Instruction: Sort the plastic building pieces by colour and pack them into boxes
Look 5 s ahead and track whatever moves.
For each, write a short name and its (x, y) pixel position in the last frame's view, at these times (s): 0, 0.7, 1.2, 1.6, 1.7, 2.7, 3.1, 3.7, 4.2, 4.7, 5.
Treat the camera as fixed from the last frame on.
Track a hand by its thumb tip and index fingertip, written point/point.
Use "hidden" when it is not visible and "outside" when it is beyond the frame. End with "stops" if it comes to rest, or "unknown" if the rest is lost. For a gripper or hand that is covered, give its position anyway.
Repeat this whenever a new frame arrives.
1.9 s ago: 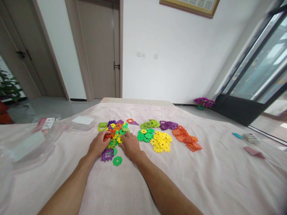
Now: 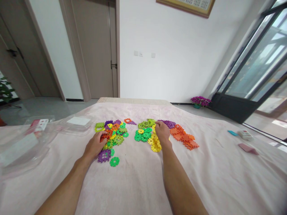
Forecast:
yellow flower-shaped piece: (141, 131) (139, 131) (150, 126) hidden hidden hidden hidden hidden hidden hidden hidden
lime green square piece: (118, 140) (118, 140) (118, 140) (118, 140) (118, 140) (146, 123) hidden hidden hidden hidden hidden
small lime green piece: hidden hidden hidden hidden hidden (121, 132) (121, 132) (122, 134) (125, 132) (133, 122) (138, 116)
right hand: (158, 125)/(156, 123) (140, 132)/(140, 132) (154, 124)/(153, 125) (141, 129)/(140, 130) (133, 132)/(132, 132) (144, 126)/(143, 122) (126, 138)/(123, 135) (126, 138)/(125, 133) (128, 133)/(128, 134) unknown

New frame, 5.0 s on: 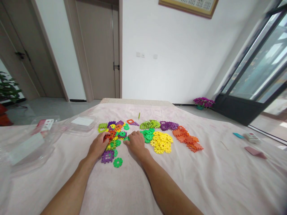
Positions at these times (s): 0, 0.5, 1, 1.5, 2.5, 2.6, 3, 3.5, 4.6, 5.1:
green flower-shaped piece: (126, 139) (127, 137) (144, 132) hidden hidden hidden hidden hidden hidden hidden
green flower-shaped piece: (122, 134) (122, 134) (122, 134) (120, 135) (120, 138) (121, 138) (124, 138) (140, 130) hidden hidden
small purple square piece: (124, 135) (124, 135) (124, 135) (123, 136) (121, 138) (122, 139) (123, 139) (124, 139) (136, 129) (166, 127)
right hand: (125, 140)/(129, 139) (129, 137)/(128, 139) (145, 127)/(143, 129) (123, 138)/(121, 133) (119, 142)/(120, 137) (120, 142)/(120, 137) (121, 142)/(123, 134) (143, 126)/(140, 127) (138, 130)/(137, 127) (167, 126)/(169, 124)

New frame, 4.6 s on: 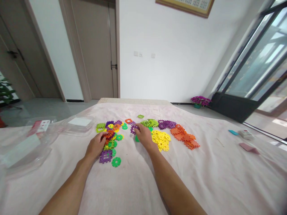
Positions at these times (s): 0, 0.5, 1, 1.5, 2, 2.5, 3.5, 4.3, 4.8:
small purple square piece: (135, 128) (164, 126) hidden hidden hidden hidden hidden hidden hidden
orange square grid piece: (109, 135) (109, 135) (112, 133) (131, 130) (177, 131) hidden hidden hidden hidden
bunch of yellow flower pieces: (161, 140) (161, 140) (161, 140) (161, 140) (161, 140) (159, 145) (161, 147) (164, 142) (164, 142)
left hand: (105, 137)/(108, 134) (105, 137)/(108, 134) (108, 136)/(110, 133) (116, 139)/(117, 134) (106, 137)/(109, 133) (104, 137)/(107, 133) (105, 137)/(108, 134) (119, 124)/(117, 120) (119, 129)/(117, 129)
right hand: (136, 129)/(135, 126) (165, 125)/(167, 122) (141, 127)/(138, 125) (133, 131)/(130, 127) (178, 129)/(178, 126) (153, 136)/(154, 135) (150, 137)/(148, 134) (123, 150)/(120, 144) (127, 147)/(123, 142)

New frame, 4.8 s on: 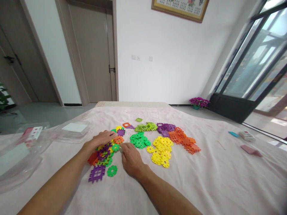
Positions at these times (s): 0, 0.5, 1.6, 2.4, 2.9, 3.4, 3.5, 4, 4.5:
orange open-centred piece: (126, 125) (126, 125) (126, 125) (118, 132) (116, 136) (117, 132) (114, 133) (99, 144) (103, 145)
purple triangular piece: (131, 127) (131, 127) (131, 127) (123, 131) (122, 132) (121, 132) (118, 132) (123, 137) (162, 128)
small orange square piece: (118, 140) (120, 143) (116, 155) stops
left hand: (116, 134)/(114, 133) (127, 134)/(124, 131) (99, 147)/(99, 140) (98, 146)/(100, 140) (98, 145)/(100, 141) (97, 146)/(98, 139) (97, 144)/(95, 134) (100, 143)/(101, 143) (98, 143)/(98, 137)
right hand: (124, 153)/(119, 148) (127, 151)/(122, 143) (124, 138)/(122, 134) (123, 133)/(121, 128) (122, 138)/(120, 136) (122, 135)/(123, 136) (120, 135)/(120, 137) (125, 138)/(123, 139) (165, 127)/(166, 127)

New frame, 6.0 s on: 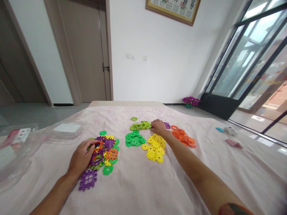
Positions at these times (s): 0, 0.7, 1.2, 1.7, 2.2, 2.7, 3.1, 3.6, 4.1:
bunch of yellow flower pieces: (156, 148) (156, 148) (156, 148) (156, 148) (156, 148) (156, 148) (156, 148) (157, 145) (156, 140)
bunch of lime green pieces: (141, 126) (138, 125) (137, 122) stops
bunch of purple pieces: (166, 125) (162, 125) (162, 125) (162, 125) (162, 125) (157, 124) stops
right hand: (153, 129)/(152, 127) (148, 125)/(146, 122) (140, 128)/(136, 124) (149, 128)/(147, 127) (150, 127)/(146, 124) (159, 131)/(154, 130) (154, 136)/(154, 130) (148, 152)/(146, 147) (154, 141)/(152, 139)

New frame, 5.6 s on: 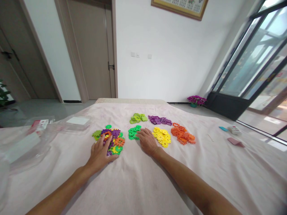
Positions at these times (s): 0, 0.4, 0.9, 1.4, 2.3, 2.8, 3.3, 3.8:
small orange square piece: (119, 142) (120, 142) (131, 132) (177, 126) hidden hidden hidden hidden
left hand: (116, 154)/(111, 137) (102, 139)/(103, 135) (96, 141)/(96, 136) (97, 141)/(98, 138) (98, 141)/(99, 137) (98, 141)/(99, 137) (110, 144)/(115, 141) (115, 151)/(119, 150)
right hand: (140, 139)/(135, 136) (122, 146)/(121, 141) (137, 131)/(135, 133) (183, 128)/(179, 130) (118, 152)/(120, 140) (122, 147)/(122, 140) stops

